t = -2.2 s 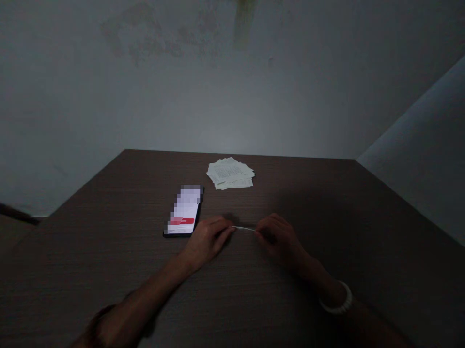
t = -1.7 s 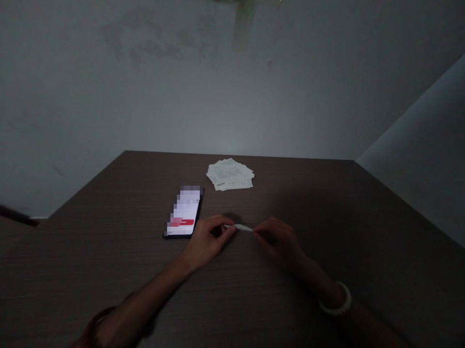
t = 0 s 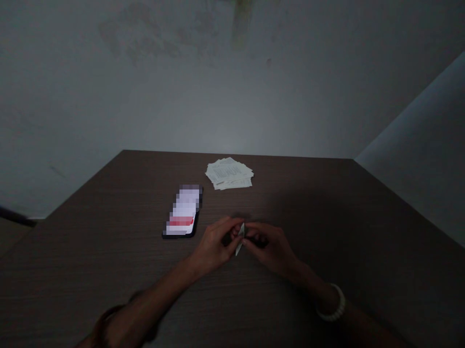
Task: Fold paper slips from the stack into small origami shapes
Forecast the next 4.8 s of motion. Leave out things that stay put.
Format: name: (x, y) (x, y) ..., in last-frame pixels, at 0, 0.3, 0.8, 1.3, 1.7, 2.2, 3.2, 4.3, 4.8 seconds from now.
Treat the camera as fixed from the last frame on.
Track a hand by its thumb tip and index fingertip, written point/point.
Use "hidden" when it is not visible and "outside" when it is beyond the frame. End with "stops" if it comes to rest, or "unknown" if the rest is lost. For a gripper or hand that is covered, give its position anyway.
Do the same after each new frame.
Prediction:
small folded white paper slip: (240, 238) (243, 238) (243, 239) (242, 239) (242, 240) (242, 241) (247, 242) (246, 248) (245, 247)
left hand: (241, 237)/(245, 224) (241, 237)/(247, 230) (237, 238)/(248, 235) (233, 242)/(247, 238) (237, 249)/(247, 245) (237, 246)/(240, 246) (244, 239)/(243, 244) (239, 242)/(245, 248) (247, 248)/(248, 249)
right hand: (246, 241)/(244, 228) (250, 238)/(245, 230) (253, 237)/(246, 236) (254, 240)/(246, 240) (253, 242)/(245, 243) (249, 240)/(245, 236) (250, 237)/(249, 228) (249, 241)/(245, 243) (253, 250)/(248, 250)

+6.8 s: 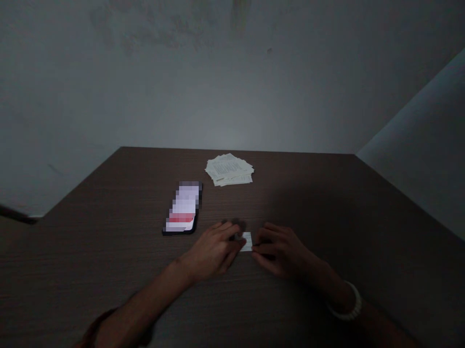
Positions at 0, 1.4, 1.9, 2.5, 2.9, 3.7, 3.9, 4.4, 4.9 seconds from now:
left hand: (240, 248)/(245, 248) (238, 246)/(233, 251) (237, 239)/(231, 244) (235, 239)/(232, 239) (237, 241)/(241, 234) (235, 249)/(235, 255) (234, 248)/(235, 253) (235, 241)/(232, 245) (235, 239)/(233, 243)
right hand: (256, 254)/(256, 256) (253, 245)/(252, 244) (251, 239)/(253, 240) (250, 238)/(255, 239) (248, 240)/(250, 237) (252, 247)/(251, 248) (253, 247)/(253, 247) (251, 240)/(253, 242) (250, 238)/(253, 239)

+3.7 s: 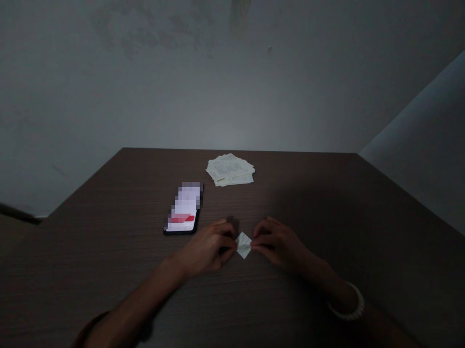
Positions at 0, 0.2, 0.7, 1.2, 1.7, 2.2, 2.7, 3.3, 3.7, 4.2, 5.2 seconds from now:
left hand: (235, 250)/(236, 256) (235, 249)/(236, 253) (236, 241)/(232, 246) (236, 240)/(233, 244) (236, 240)/(237, 243) (234, 240)/(235, 242) (235, 241)/(241, 242) (238, 239)/(237, 240) (238, 241)/(234, 240) (238, 242)/(243, 236) (240, 243)/(240, 241)
right hand: (252, 248)/(252, 248) (253, 247)/(254, 248) (252, 241)/(254, 242) (251, 239)/(254, 239) (252, 242)/(244, 244) (256, 243)/(245, 246) (260, 244)/(253, 245) (245, 240)/(255, 244) (247, 241)/(256, 243) (247, 241)/(248, 241) (248, 241)/(250, 240)

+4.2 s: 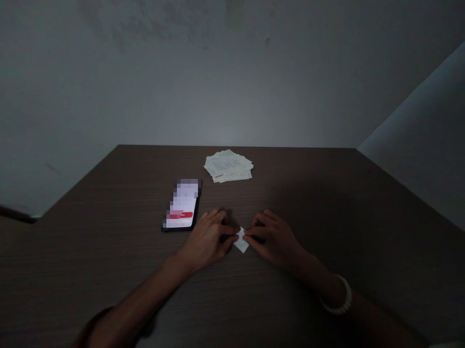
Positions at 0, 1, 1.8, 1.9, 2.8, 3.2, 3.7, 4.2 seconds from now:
small folded white paper slip: (241, 240) (241, 239) (243, 229) stops
left hand: (236, 238)/(241, 232) (239, 239)/(239, 236) (234, 233)/(241, 232) (234, 235)/(241, 232) (236, 239)/(234, 241) (234, 242)/(237, 242) (233, 243)/(236, 239) (232, 246)/(240, 238)
right hand: (245, 237)/(246, 237) (247, 237)/(249, 236) (254, 233)/(246, 237) (255, 234)/(245, 238) (256, 238)/(241, 232) stops

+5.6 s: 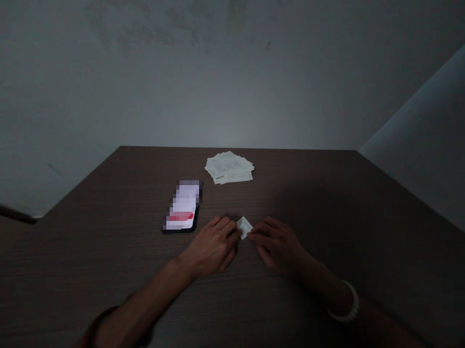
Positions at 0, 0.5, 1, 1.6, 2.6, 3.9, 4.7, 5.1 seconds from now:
small folded white paper slip: (243, 227) (244, 228) (242, 232) (241, 233) (244, 239) stops
left hand: (235, 245)/(240, 239) (236, 244)/(244, 235) (240, 235)/(240, 234) (236, 229)/(237, 232) (239, 242)/(246, 242) (245, 247)/(242, 243) (245, 239)/(247, 242) (244, 239)/(245, 247)
right hand: (260, 243)/(249, 241) (257, 240)/(248, 238) (249, 232)/(249, 231) (251, 232)/(250, 232) (258, 235)/(249, 236) (251, 240)/(252, 241) (251, 238)/(252, 238) (251, 238)/(254, 241)

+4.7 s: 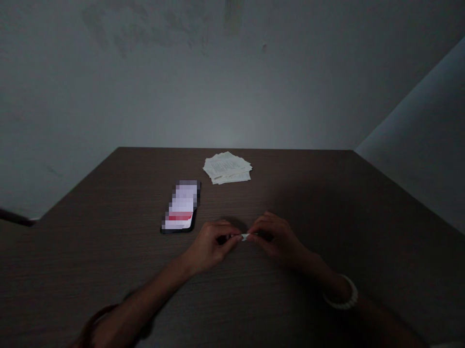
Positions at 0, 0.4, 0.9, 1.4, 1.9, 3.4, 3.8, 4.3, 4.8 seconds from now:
left hand: (242, 238)/(245, 241) (242, 238)/(243, 246) (243, 241)/(242, 246) (241, 233)/(242, 240) (236, 233)/(233, 234) (243, 243)/(244, 242) (240, 240)/(244, 240) (241, 240)/(240, 243) (240, 242)/(242, 235)

